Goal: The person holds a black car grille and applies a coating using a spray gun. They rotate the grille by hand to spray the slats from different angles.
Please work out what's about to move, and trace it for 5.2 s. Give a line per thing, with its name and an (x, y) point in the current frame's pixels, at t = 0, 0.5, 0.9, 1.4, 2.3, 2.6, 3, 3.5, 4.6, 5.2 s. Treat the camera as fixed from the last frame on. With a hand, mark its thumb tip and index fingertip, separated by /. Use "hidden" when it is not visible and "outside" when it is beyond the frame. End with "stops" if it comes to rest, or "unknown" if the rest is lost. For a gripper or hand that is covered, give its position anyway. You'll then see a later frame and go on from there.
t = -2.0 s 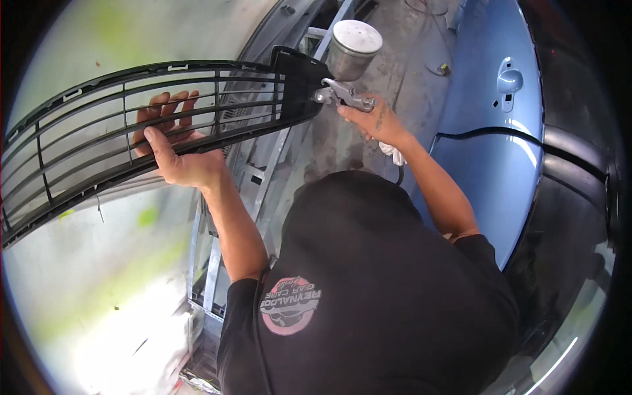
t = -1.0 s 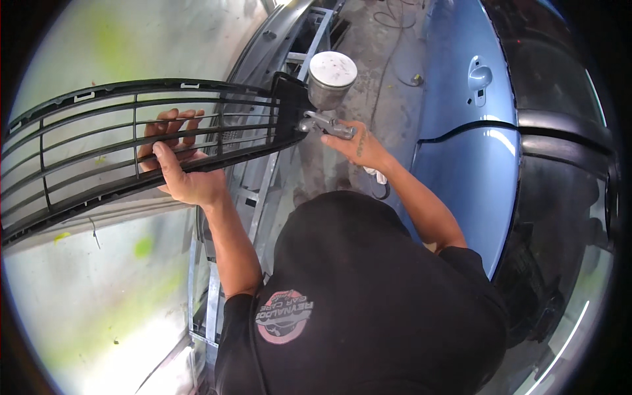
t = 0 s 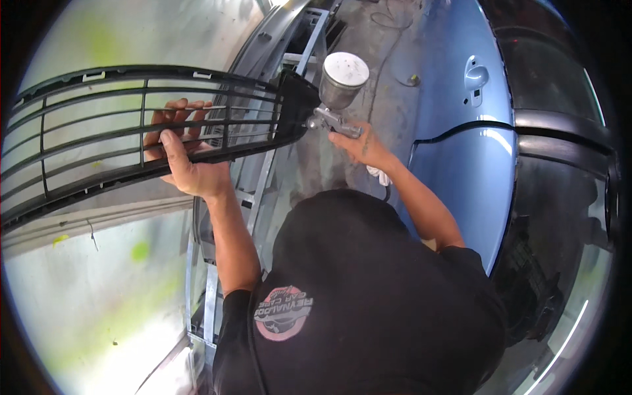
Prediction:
black car grille: (154, 121) (157, 116) (154, 121) (151, 119) (155, 124) (154, 123) (158, 126) (159, 137) (126, 174) (127, 205)
metal spray gun with paint cup: (335, 111) (329, 108) (337, 108) (345, 105) (340, 114) (347, 115) (352, 120) (350, 123) (324, 150) (290, 157)
left hand: (164, 133)/(166, 120) (168, 128)/(169, 120) (165, 132)/(168, 122) (162, 135)/(163, 123) (166, 134)/(167, 121) (164, 135)/(167, 123) (166, 137)/(172, 126) (170, 151)/(182, 142) (142, 185)/(138, 168) (142, 219)/(133, 191)
right hand: (331, 140)/(339, 139) (326, 131)/(337, 129) (333, 132)/(342, 129) (340, 127)/(348, 134) (335, 139)/(340, 130) (335, 139)/(342, 131) (341, 147)/(346, 139) (336, 149)/(341, 137) (319, 179)/(318, 157) (297, 183)/(301, 174)

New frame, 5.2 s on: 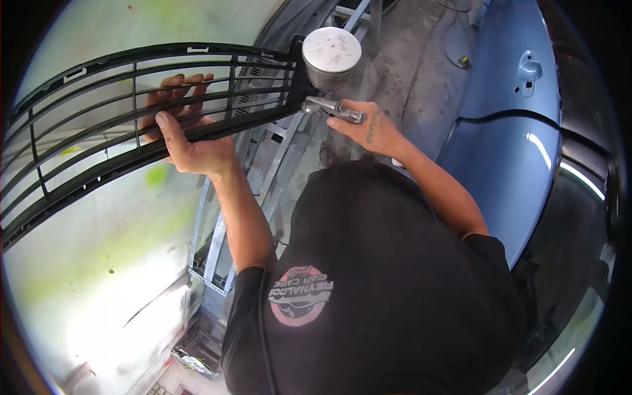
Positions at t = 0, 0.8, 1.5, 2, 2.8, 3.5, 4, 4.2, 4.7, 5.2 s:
black car grille: (146, 103) (151, 87) (144, 91) (136, 108) (134, 110) (140, 107) (147, 104) (144, 106) (146, 109) (154, 105)
metal spray gun with paint cup: (330, 94) (348, 83) (353, 83) (359, 79) (366, 85) (358, 73) (351, 76) (352, 77) (352, 77) (343, 80)
left hand: (158, 117)/(156, 92) (159, 102)/(160, 77) (153, 106)/(154, 83) (144, 122)/(146, 100) (138, 129)/(143, 103) (150, 121)/(147, 103) (157, 117)/(155, 104) (154, 120)/(151, 105) (155, 123)/(154, 107) (163, 119)/(160, 102)
right hand: (333, 120)/(339, 115) (344, 105)/(356, 94) (348, 111)/(345, 104) (350, 101)/(360, 98) (358, 105)/(367, 102) (349, 94)/(357, 89) (345, 98)/(359, 86) (347, 97)/(359, 87) (345, 99)/(351, 95) (343, 105)/(352, 93)

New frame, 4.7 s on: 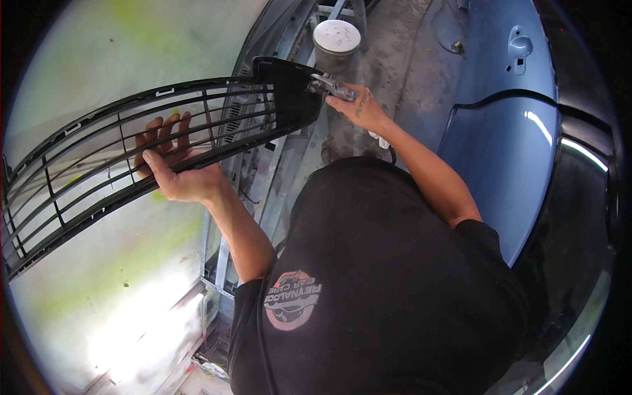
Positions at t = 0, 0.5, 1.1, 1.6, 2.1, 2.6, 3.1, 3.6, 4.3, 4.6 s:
metal spray gun with paint cup: (335, 76) (324, 82) (325, 84) (335, 87) (351, 81) (350, 83) (340, 94) (350, 85) (344, 78) (334, 80)
right hand: (330, 99)/(337, 94) (326, 107)/(335, 94) (328, 110)/(333, 99) (335, 111)/(344, 96) (345, 104)/(355, 94) (345, 106)/(352, 102) (339, 117)/(346, 107) (346, 106)/(357, 95) (343, 100)/(349, 90) (337, 101)/(342, 90)

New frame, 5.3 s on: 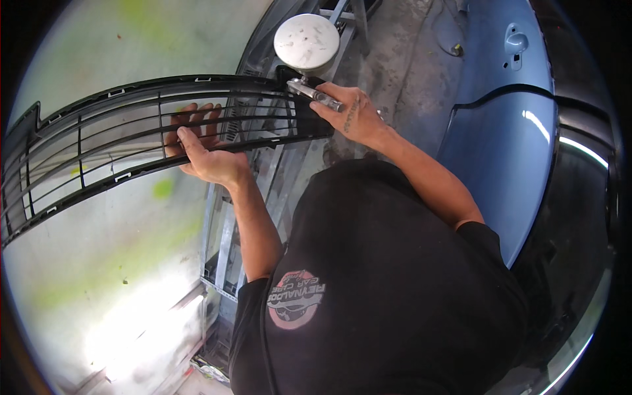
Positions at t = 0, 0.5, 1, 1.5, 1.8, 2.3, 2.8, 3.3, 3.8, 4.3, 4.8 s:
black car grille: (170, 124) (173, 124) (169, 127) (165, 127) (161, 127) (158, 129) (154, 127) (148, 128) stops
metal spray gun with paint cup: (309, 79) (308, 81) (316, 86) (325, 86) (334, 85) (330, 89) (331, 90) (342, 87) (344, 86) (347, 92) (342, 94)
left hand: (181, 128)/(180, 125) (185, 128)/(179, 119) (180, 131)/(175, 122) (177, 131)/(173, 123) (173, 135)/(169, 126) (169, 133)/(167, 123) (159, 136)/(164, 130) (147, 147)/(156, 118) (147, 151)/(156, 121) (144, 155)/(151, 119) (145, 155)/(151, 123)
right hand: (315, 106)/(319, 93) (312, 110)/(317, 97) (322, 111)/(327, 99) (326, 110)/(332, 98) (338, 109)/(345, 94) (336, 110)/(341, 99) (340, 110)/(344, 98) (345, 107)/(352, 98) (346, 107)/(354, 98) (349, 113)/(357, 102) (345, 117)/(351, 104)

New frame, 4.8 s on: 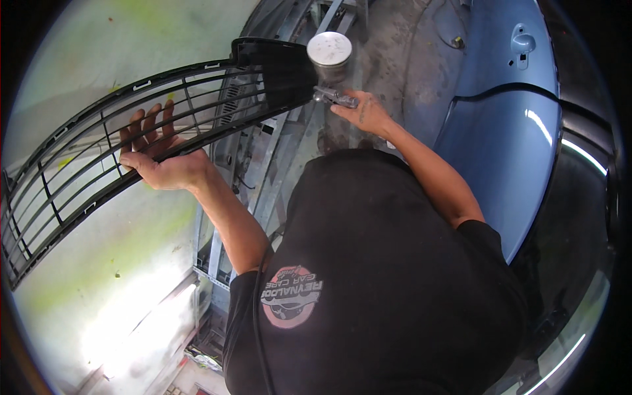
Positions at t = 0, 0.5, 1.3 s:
metal spray gun with paint cup: (332, 84) (305, 87) (303, 87)
right hand: (335, 108)/(343, 95) (315, 112)/(319, 100) (315, 112)/(321, 101)

